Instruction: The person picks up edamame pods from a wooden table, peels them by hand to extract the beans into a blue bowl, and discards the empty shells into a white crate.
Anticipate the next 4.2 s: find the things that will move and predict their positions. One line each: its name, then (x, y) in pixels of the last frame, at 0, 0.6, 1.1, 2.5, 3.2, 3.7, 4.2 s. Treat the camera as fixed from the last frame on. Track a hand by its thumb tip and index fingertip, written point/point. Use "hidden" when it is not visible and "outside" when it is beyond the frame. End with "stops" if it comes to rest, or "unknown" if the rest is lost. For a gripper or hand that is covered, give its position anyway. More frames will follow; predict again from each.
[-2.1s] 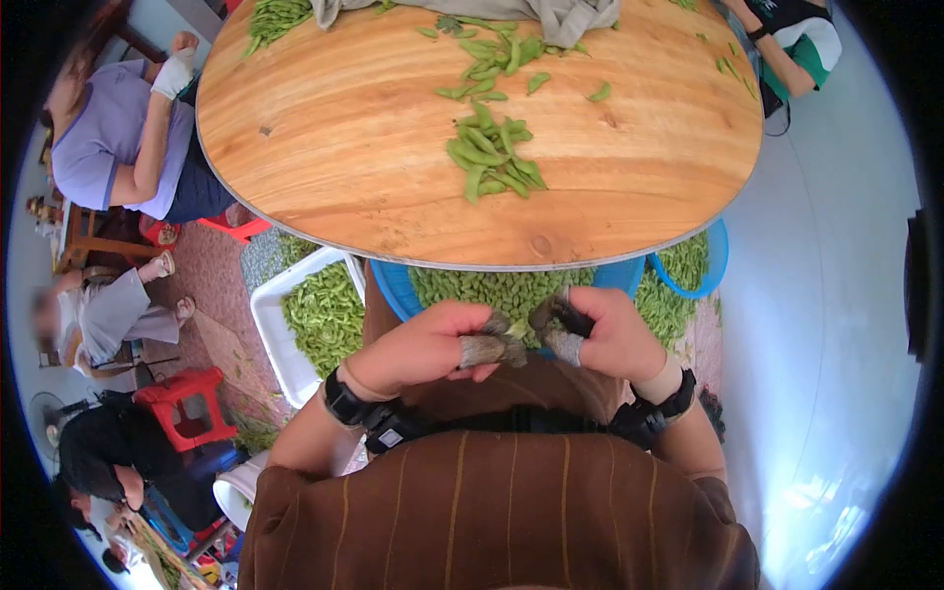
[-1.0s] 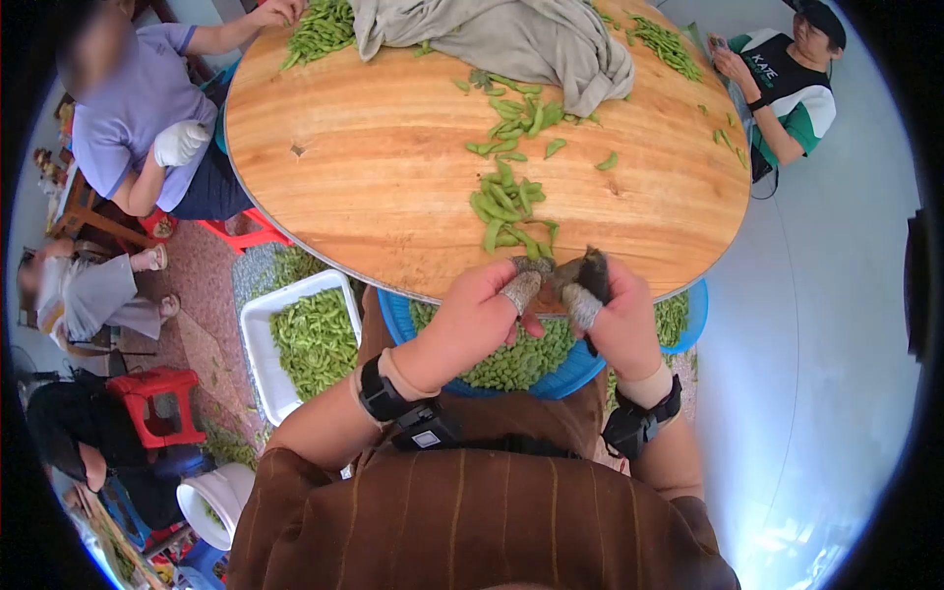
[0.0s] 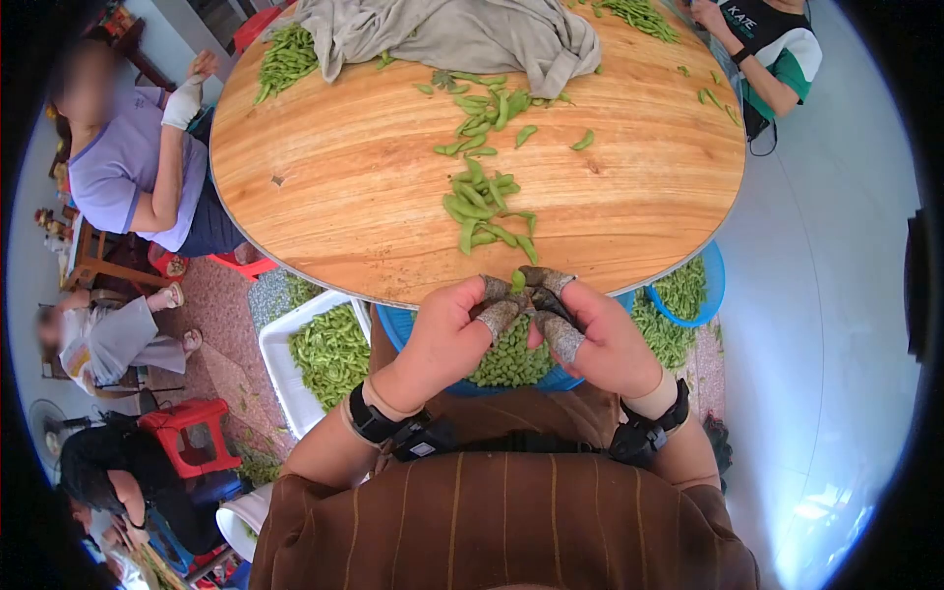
small black knife: (552, 304) (547, 312) (552, 326) (554, 276) (551, 302) (548, 311) (552, 327)
green edamame pod: (518, 280) (521, 309) (522, 311) (344, 324) hidden hidden hidden
green edamame pod: (527, 248) (527, 248) (527, 248) (527, 248) (502, 283) (514, 296) (517, 322)
left hand: (509, 312)/(517, 304) (502, 343)/(507, 323) (502, 326)/(512, 343) (356, 355)/(354, 336) (493, 304)/(507, 298) (496, 317)/(502, 303) (490, 315)/(512, 323)
right hand: (551, 332)/(527, 282) (546, 327)/(526, 315) (548, 347)/(532, 336) (544, 289)/(557, 271) (537, 324)/(543, 291) (545, 331)/(520, 286) (534, 337)/(521, 306)

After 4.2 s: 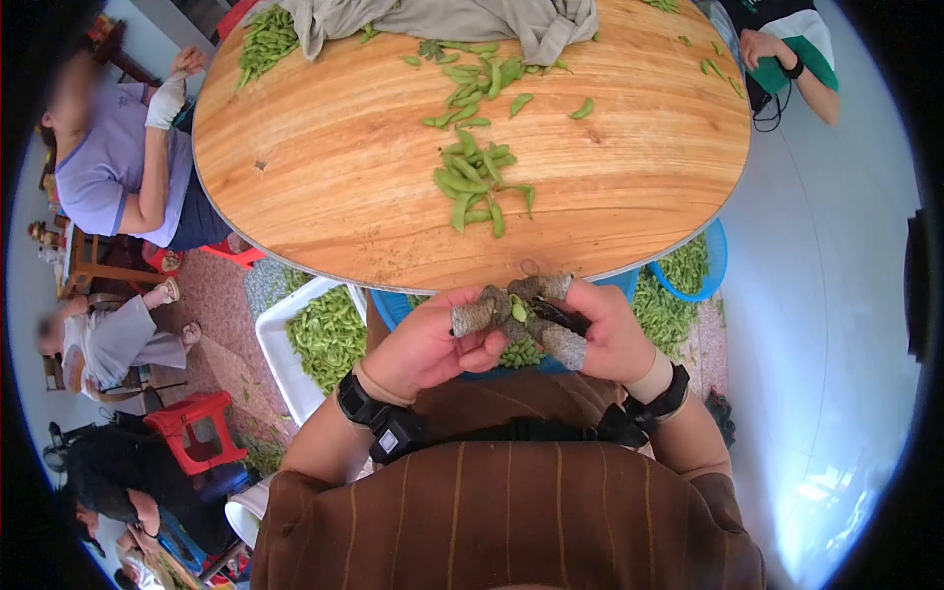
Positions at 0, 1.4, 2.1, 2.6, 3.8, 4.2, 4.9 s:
small black knife: (556, 314) (552, 268) (550, 290) (543, 301) (545, 338) (542, 298) (556, 204)
green edamame pod: (496, 218) (506, 280) (515, 276) (510, 296) (518, 349) (400, 338) hidden
left hand: (489, 303)/(513, 310) (445, 316)/(451, 287) (480, 297)/(500, 287) (499, 306)/(492, 298) (492, 372)/(501, 373) (402, 366)/(402, 350) (500, 320)/(510, 302)
right hand: (537, 326)/(522, 292) (543, 292)/(542, 275) (545, 306)/(523, 268) (537, 321)/(516, 307) (547, 359)/(544, 337) (523, 327)/(522, 310) (551, 226)/(563, 208)

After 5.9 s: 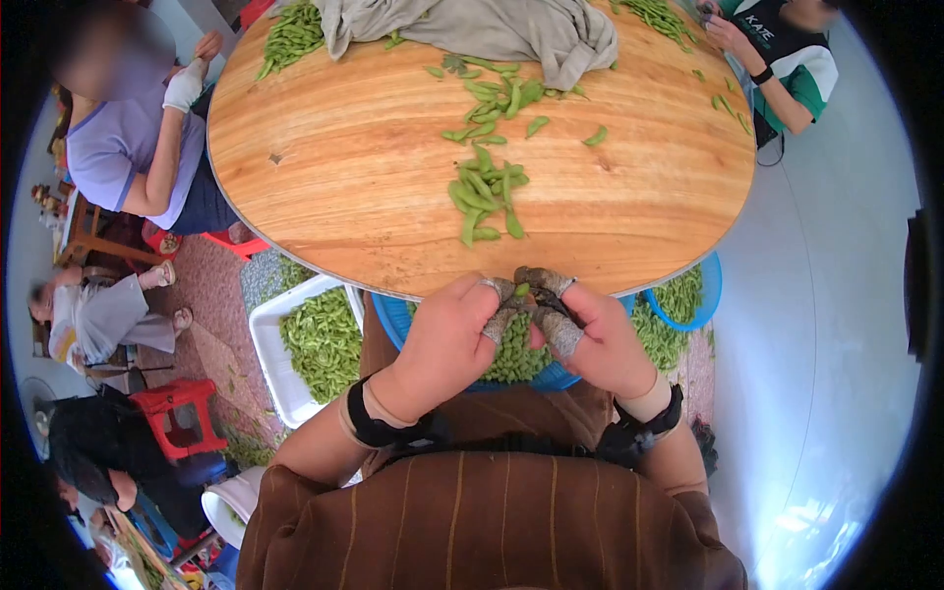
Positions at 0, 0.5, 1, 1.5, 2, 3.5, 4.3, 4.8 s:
small black knife: (553, 304) (557, 335) (526, 314) (558, 255) (562, 310) (494, 357) (486, 231) (524, 316)
green edamame pod: (522, 291) (514, 323) (407, 349) hidden hidden hidden hidden hidden
green edamame pod: (513, 223) (513, 223) (513, 223) (520, 255) (518, 301) (459, 365) (328, 348) hidden
green edamame pod: hidden hidden hidden hidden hidden hidden (467, 220) (465, 292)
left hand: (492, 306)/(506, 301) (499, 315)/(508, 327) (399, 353)/(402, 356) (394, 329)/(394, 311) (496, 326)/(506, 309) (443, 372)/(448, 380) (348, 357)/(341, 353) (468, 324)/(482, 321)
right hand: (546, 324)/(527, 289) (539, 345)/(533, 314) (513, 336)/(516, 312) (542, 270)/(547, 248) (549, 331)/(542, 294) (506, 369)/(505, 353) (476, 243)/(490, 221) (497, 326)/(504, 298)

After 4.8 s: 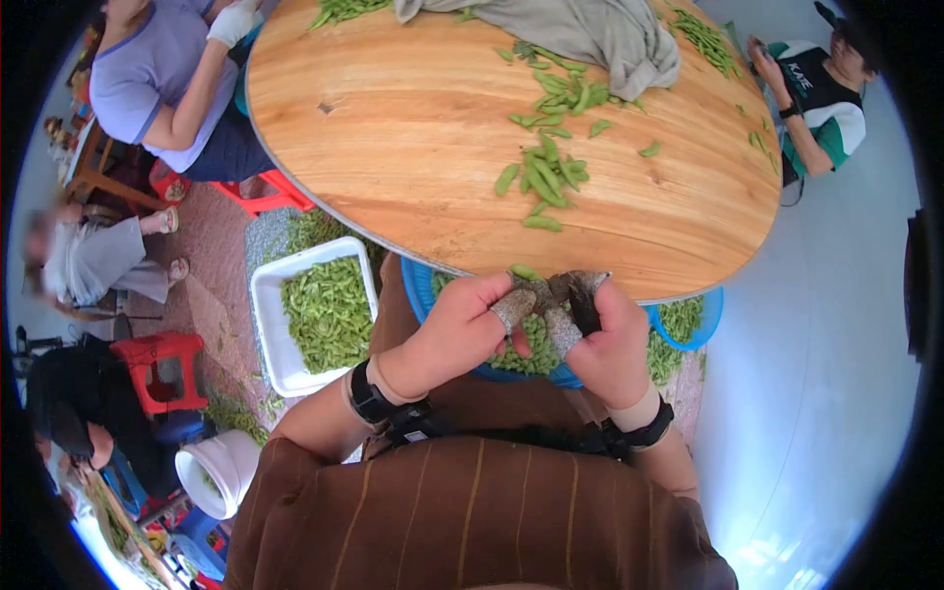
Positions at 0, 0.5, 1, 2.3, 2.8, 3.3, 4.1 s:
small black knife: (583, 307) (578, 299) (577, 304) (580, 325) (566, 335) (553, 336) (557, 230)
green edamame pod: (525, 274) (547, 277) (548, 298) (548, 339) (540, 341) (529, 332) (341, 293)
left hand: (526, 307)/(537, 307) (536, 312)/(550, 304) (527, 319)/(533, 316) (527, 353)/(538, 360) (507, 359)/(530, 361) (498, 352)/(524, 352) (342, 318)/(341, 299)
right hand: (554, 313)/(565, 286) (567, 322)/(558, 276) (570, 317)/(547, 289) (571, 341)/(586, 324) (563, 353)/(574, 330) (554, 356)/(560, 341) (569, 249)/(571, 227)

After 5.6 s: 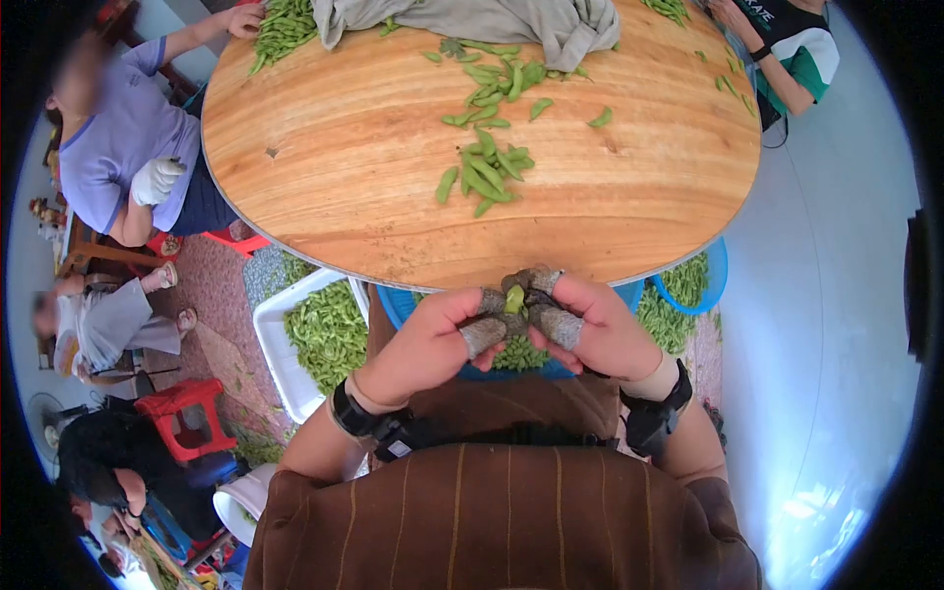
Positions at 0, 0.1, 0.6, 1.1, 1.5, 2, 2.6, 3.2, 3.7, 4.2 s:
small black knife: (543, 301) (545, 302) (561, 337) (535, 327) (553, 326) (621, 184) (584, 212) (568, 283) (588, 298) (574, 304)
green edamame pod: (513, 299) (514, 299) (519, 327) (517, 330) (511, 324) (379, 316) hidden hidden hidden hidden
short green edamame pod: (602, 118) (602, 118) (602, 118) (602, 118) (602, 118) (602, 118) (559, 260) (542, 323) (538, 297) (533, 283)
left hand: (503, 336)/(508, 329) (507, 324)/(513, 330) (515, 343)/(526, 357) (500, 336)/(525, 330) (510, 337)/(513, 326) (363, 334)/(375, 309) (467, 331)/(480, 320) (529, 327)/(544, 321) (523, 323)/(539, 304) (518, 311)/(530, 293)
right hand: (546, 336)/(522, 305) (543, 345)/(520, 317) (558, 360)/(533, 335) (554, 352)/(547, 331) (549, 342)/(546, 321) (608, 197)/(618, 189) (557, 235)/(567, 234) (543, 308)/(540, 289) (571, 300)/(553, 292) (568, 326)/(550, 299)

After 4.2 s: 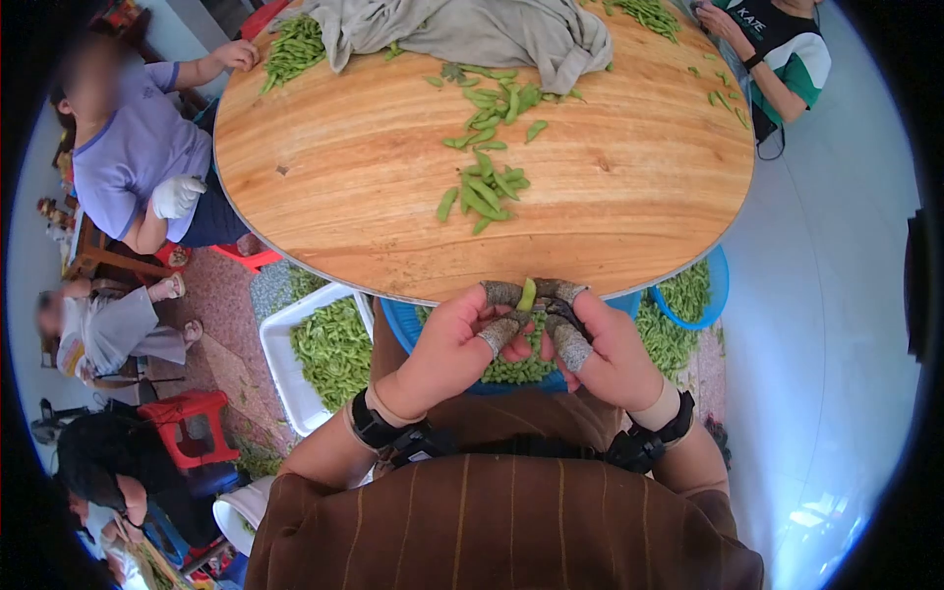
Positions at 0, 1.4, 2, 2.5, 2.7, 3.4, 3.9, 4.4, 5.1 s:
small black knife: (565, 314) (557, 338) (534, 344) (527, 337) (531, 345) (506, 214) (544, 285) (543, 288) (546, 300)
short green edamame pod: (527, 295) (526, 327) (513, 353) (504, 346) (473, 344) hidden hidden hidden hidden
curved green edamame pod: hidden hidden hidden hidden hidden (487, 210) (484, 246) (508, 271) (503, 286)
left hand: (513, 321)/(524, 305) (507, 342)/(513, 347) (493, 369)/(504, 361) (493, 360)/(502, 364) (458, 357)/(466, 356) (406, 350)/(414, 343) (488, 282)/(506, 262) (504, 306)/(512, 289) (494, 321)/(506, 304)
right hand: (559, 334)/(542, 309) (552, 355)/(543, 356) (528, 363)/(540, 343) (530, 357)/(537, 339) (531, 354)/(533, 339) (519, 233)/(520, 209) (516, 287)/(510, 284) (536, 317)/(516, 283) (543, 327)/(517, 297)

